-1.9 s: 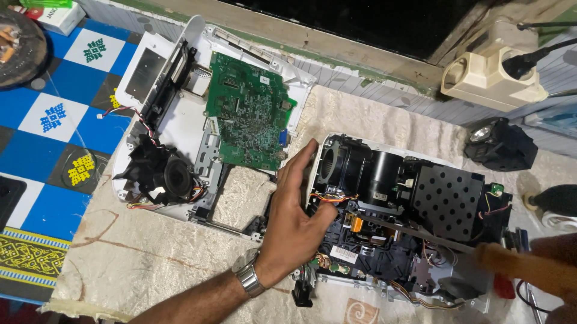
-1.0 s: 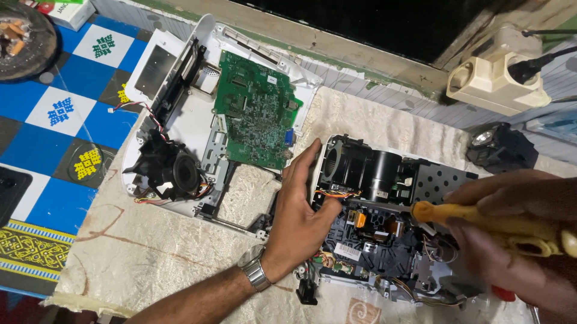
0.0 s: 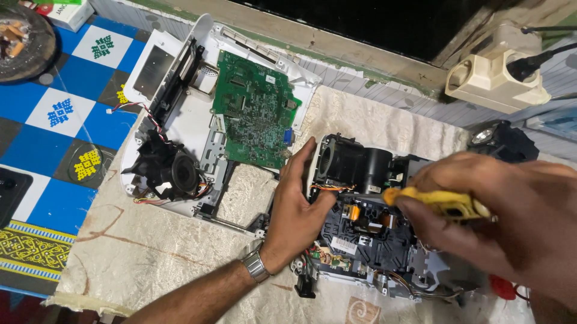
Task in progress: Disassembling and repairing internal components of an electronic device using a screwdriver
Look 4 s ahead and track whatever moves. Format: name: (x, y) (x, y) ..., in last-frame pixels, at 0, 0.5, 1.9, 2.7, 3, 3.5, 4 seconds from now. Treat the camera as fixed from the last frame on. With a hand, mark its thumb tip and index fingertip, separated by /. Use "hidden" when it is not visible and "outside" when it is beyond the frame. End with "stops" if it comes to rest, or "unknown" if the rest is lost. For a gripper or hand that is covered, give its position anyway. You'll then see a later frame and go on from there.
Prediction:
yellow-handled screwdriver: (424, 200) (401, 177) (388, 183) (392, 191) (395, 190) (393, 179) (398, 193)
left hand: (329, 192)/(310, 140) (328, 188)/(313, 140) (329, 208)/(353, 192) (337, 202)/(351, 196) (339, 200)/(358, 186) (351, 197)/(361, 190) (353, 203)/(366, 194)
right hand: (406, 216)/(415, 180) (380, 193)/(420, 162) (384, 195)/(415, 168) (385, 211)/(410, 174) (403, 204)/(414, 175) (379, 191)/(420, 163) (382, 218)/(398, 169)

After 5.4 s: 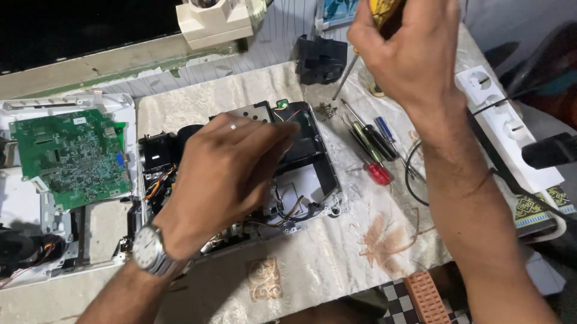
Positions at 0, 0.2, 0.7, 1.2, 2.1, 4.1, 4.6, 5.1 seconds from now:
yellow-handled screwdriver: (374, 20) (361, 26) (350, 33) (357, 31) (369, 25) (385, 92) (375, 88) (371, 83)
left hand: (268, 152)/(293, 130) (255, 154)/(265, 145) (252, 145)/(258, 132) (250, 142)/(256, 129) (249, 140)/(258, 129) (251, 144)/(248, 139) (255, 149)/(247, 146) (235, 137)/(235, 132)
right hand: (358, 9)/outside (350, 20)/(377, 6) (338, 31)/(360, 12) (347, 30)/(370, 14) (361, 18)/(390, 4) (436, 72)/(415, 55) (414, 65)/(395, 50) (407, 58)/(393, 53)

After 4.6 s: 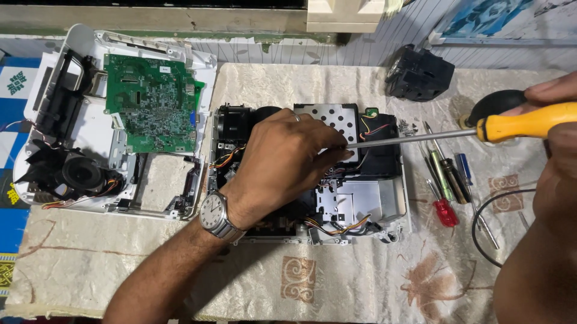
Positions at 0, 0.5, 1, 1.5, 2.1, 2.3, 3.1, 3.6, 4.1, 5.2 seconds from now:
yellow-handled screwdriver: (498, 129) (497, 123) (504, 120) (503, 119) (496, 115) (495, 113) (491, 112) (486, 110) (492, 119) hidden
small metal screw: (348, 147) (357, 142) (347, 142) (343, 141) (340, 139) (338, 137) (344, 137) (340, 135) (347, 142) hidden
left hand: (350, 155)/(340, 149) (348, 142)/(340, 134) (340, 148)/(338, 127) (342, 150)/(333, 144) (322, 128)/(320, 103) (260, 89)/(251, 75) (247, 70)/(225, 112) (252, 67)/(228, 109) (261, 75)/(232, 116) (261, 75)/(253, 111)
right hand: (569, 121)/(538, 94) (564, 111)/(539, 98) (575, 107)/(545, 97) outside/(543, 97) (569, 101)/(540, 92) (567, 89)/(531, 94) (546, 90)/(523, 98) (549, 85)/(524, 95) (552, 111)/(532, 100) unknown

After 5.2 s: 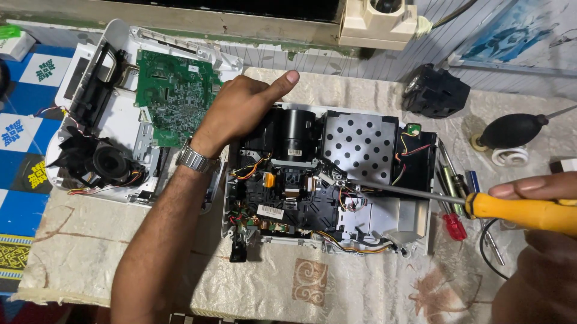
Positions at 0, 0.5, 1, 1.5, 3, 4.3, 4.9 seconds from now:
yellow-handled screwdriver: hidden hidden (497, 181) (486, 159) (494, 144) (446, 145) (406, 124)
small metal screw: hidden hidden (351, 170) (346, 158) (351, 144) (329, 163) (313, 161)
left hand: (294, 81)/(278, 114) (294, 82)/(280, 113) (292, 86)/(252, 113) (294, 87)/(256, 123) (348, 154)/(346, 151) (335, 152)/(333, 140) (335, 147)/(336, 138)

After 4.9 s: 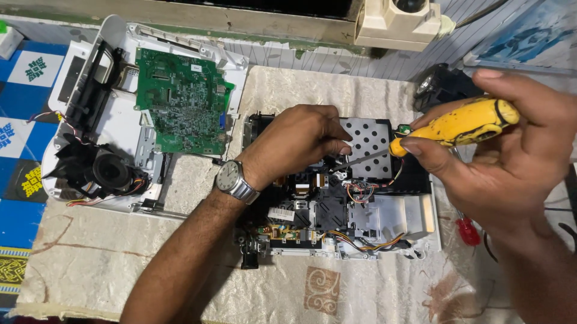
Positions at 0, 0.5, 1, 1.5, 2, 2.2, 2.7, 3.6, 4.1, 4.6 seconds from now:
yellow-handled screwdriver: (433, 135) (409, 136) (400, 135) (394, 133) (385, 132) (385, 132) (391, 126) (385, 134) stops
left hand: (347, 152)/(347, 142) (346, 152)/(348, 142) (346, 153)/(347, 142) (347, 155)/(348, 144) (332, 163)/(351, 154) (340, 169)/(354, 156) (350, 168)/(351, 163) (341, 171)/(348, 168) (327, 165)/(348, 170) (323, 155)/(358, 146)
right hand: (408, 140)/(488, 85) (383, 144)/(446, 86) (381, 150)/(431, 83) (374, 151)/(412, 83) (382, 152)/(398, 95) (379, 151)/(397, 96) (375, 145)/(409, 85) (362, 162)/(396, 104) (349, 180)/(401, 114) (371, 148)/(391, 109)

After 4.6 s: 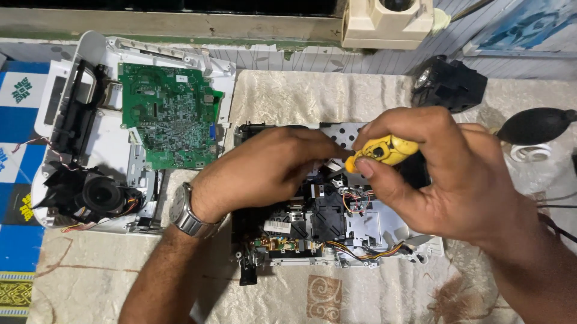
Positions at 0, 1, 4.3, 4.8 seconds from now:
left hand: (314, 168)/(350, 157) (258, 233)/(264, 190) (303, 221)/(302, 185) (302, 228)/(303, 185)
right hand: (359, 167)/(379, 125) (382, 153)/(375, 118) unknown

